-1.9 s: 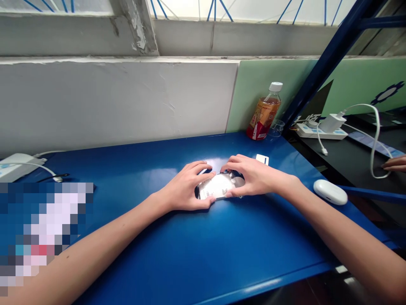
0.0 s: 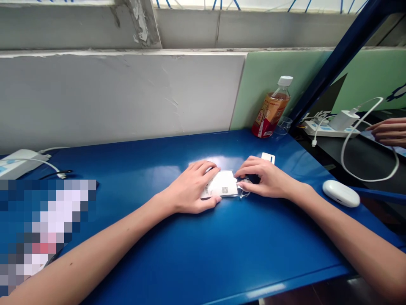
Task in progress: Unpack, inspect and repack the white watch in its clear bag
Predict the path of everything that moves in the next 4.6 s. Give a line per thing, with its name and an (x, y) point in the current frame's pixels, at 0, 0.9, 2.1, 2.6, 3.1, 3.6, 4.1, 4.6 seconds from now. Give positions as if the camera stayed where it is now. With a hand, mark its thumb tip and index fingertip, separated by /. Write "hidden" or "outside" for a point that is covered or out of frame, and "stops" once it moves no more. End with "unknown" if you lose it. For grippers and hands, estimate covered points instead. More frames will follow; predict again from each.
white wristwatch: hidden (238, 178) (266, 157) (267, 154) (239, 160) (238, 164) (234, 168) (236, 166)
left hand: (219, 199)/(224, 173) (220, 196)/(223, 172) (217, 197)/(220, 173) (224, 202)/(221, 170) (222, 201)/(226, 169) (246, 180)/(253, 192) (247, 182)/(259, 203) (245, 185)/(258, 202)
right hand: (239, 184)/(235, 181) (243, 181)/(240, 177) (255, 160)/(257, 160) (265, 128)/(259, 150) (239, 146)/(231, 152) (238, 144)/(224, 152) (229, 161)/(213, 152) (233, 150)/(216, 148)

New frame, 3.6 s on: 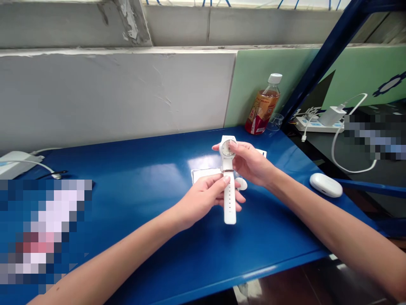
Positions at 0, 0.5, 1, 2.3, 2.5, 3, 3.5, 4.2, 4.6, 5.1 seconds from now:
white wristwatch: (228, 161) (224, 165) (227, 163) (222, 162) (223, 162) (224, 165) (224, 164) (235, 167) (233, 166) (234, 163)
left hand: (235, 175)/(243, 186) (236, 177)/(248, 197) (235, 180)/(247, 196) (227, 181)/(243, 191) (228, 177)/(245, 190) (231, 179)/(248, 196) (230, 178)/(244, 193) (239, 180)/(246, 187) (243, 188)/(251, 201) (243, 188)/(248, 194)
right hand: (227, 142)/(215, 149) (219, 158)/(204, 150) (223, 148)/(207, 146) (227, 143)/(203, 155) (228, 142)/(205, 154) (227, 144)/(204, 153) (228, 144)/(203, 157) (236, 142)/(228, 156) (224, 161)/(207, 152) (227, 152)/(206, 149)

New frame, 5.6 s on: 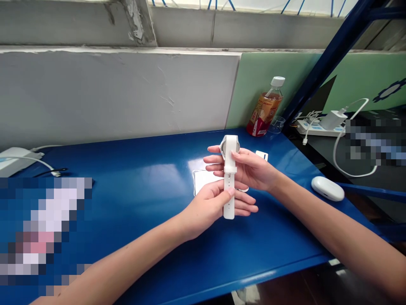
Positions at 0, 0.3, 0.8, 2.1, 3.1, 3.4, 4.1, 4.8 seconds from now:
white wristwatch: (230, 159) (232, 162) (231, 164) (230, 168) (250, 147) (234, 165) (231, 172) (230, 172)
left hand: (245, 186)/(249, 192) (247, 190)/(253, 194) (243, 194)/(255, 195) (240, 191)/(251, 192) (200, 159)/(234, 171) (234, 183)/(239, 171) (244, 192)/(249, 191) (237, 185)/(249, 192)
right hand: (229, 152)/(212, 149) (224, 166)/(210, 151) (225, 154)/(209, 153) (235, 144)/(207, 160) (256, 122)/(245, 124) (234, 154)/(230, 152) (241, 139)/(211, 152) (245, 138)/(211, 154)

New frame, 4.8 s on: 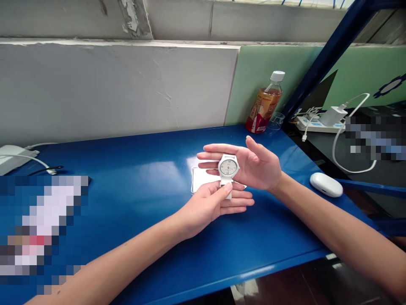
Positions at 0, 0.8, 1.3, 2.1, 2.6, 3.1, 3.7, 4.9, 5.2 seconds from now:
white wristwatch: (228, 169) (221, 154) (224, 171) (235, 166) (240, 164) (229, 167) (224, 171) hidden hidden
clear plastic bag with white card and round tag: (206, 177) (206, 177) (206, 177) (216, 181) (217, 179) (213, 174) (215, 175) (216, 175) (219, 177)
left hand: (235, 182)/(247, 189) (232, 172)/(235, 174) (208, 177)/(215, 163) (223, 186)/(221, 161) (226, 191)/(221, 169) (220, 182)/(216, 165) (221, 185)/(218, 168) (222, 184)/(219, 167) (223, 193)/(218, 167)
right hand: (243, 134)/(208, 151) (245, 132)/(216, 136) (231, 172)/(222, 162) (238, 161)/(235, 161) (248, 158)/(244, 161) (233, 162)/(233, 161) (234, 170)/(230, 164) (234, 179)/(225, 181) (237, 169)/(227, 169)

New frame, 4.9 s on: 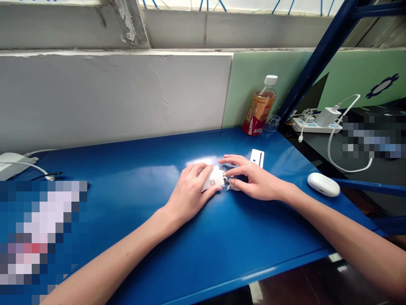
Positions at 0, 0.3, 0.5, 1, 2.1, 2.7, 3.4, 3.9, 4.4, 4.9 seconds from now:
white wristwatch: hidden hidden hidden hidden hidden hidden (228, 170) (225, 175) (227, 174) (228, 179)
clear plastic bag with white card and round tag: (214, 178) (217, 179) (217, 180) (214, 180) (213, 179) (219, 184) (227, 176) (225, 183) (228, 181) (230, 186)
left hand: (220, 187)/(217, 170) (221, 196)/(216, 169) (221, 196)/(216, 169) (221, 196)/(215, 169) (219, 192)/(216, 169) (218, 197)/(222, 167) (210, 184)/(212, 173) (200, 174)/(201, 175) (203, 178)/(209, 179) (208, 184)/(213, 174)
right hand: (232, 181)/(223, 183) (235, 171)/(225, 172) (236, 168)/(227, 168) (226, 187)/(218, 180) (231, 171)/(221, 168) (232, 174)/(228, 172) (236, 155)/(235, 159) (231, 159)/(231, 163) (231, 159)/(233, 162) (233, 164)/(233, 166)

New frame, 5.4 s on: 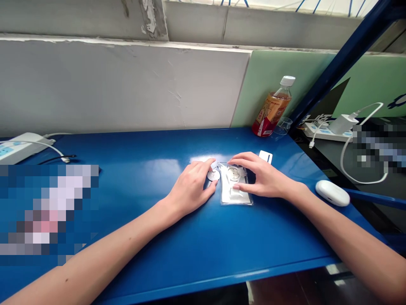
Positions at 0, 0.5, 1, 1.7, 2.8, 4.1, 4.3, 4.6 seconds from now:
white wristwatch: (234, 176) (234, 176) (228, 177) (225, 176) (222, 171) (224, 172) (225, 171) hidden
clear plastic bag with white card and round tag: (235, 185) (235, 185) (229, 183) (226, 182) (219, 174) (222, 175) (224, 174) (225, 168)
left hand: (215, 180)/(219, 163) (215, 181)/(218, 165) (227, 200)/(221, 164) (225, 204)/(219, 164) (218, 183)/(215, 165) (220, 191)/(218, 166) (220, 186)/(218, 166) (215, 178)/(221, 168)
right hand: (233, 188)/(226, 166) (235, 187)/(229, 160) (238, 200)/(230, 161) (235, 201)/(228, 161) (236, 181)/(230, 165) (238, 188)/(229, 165) (241, 194)/(229, 169) (244, 169)/(232, 169)

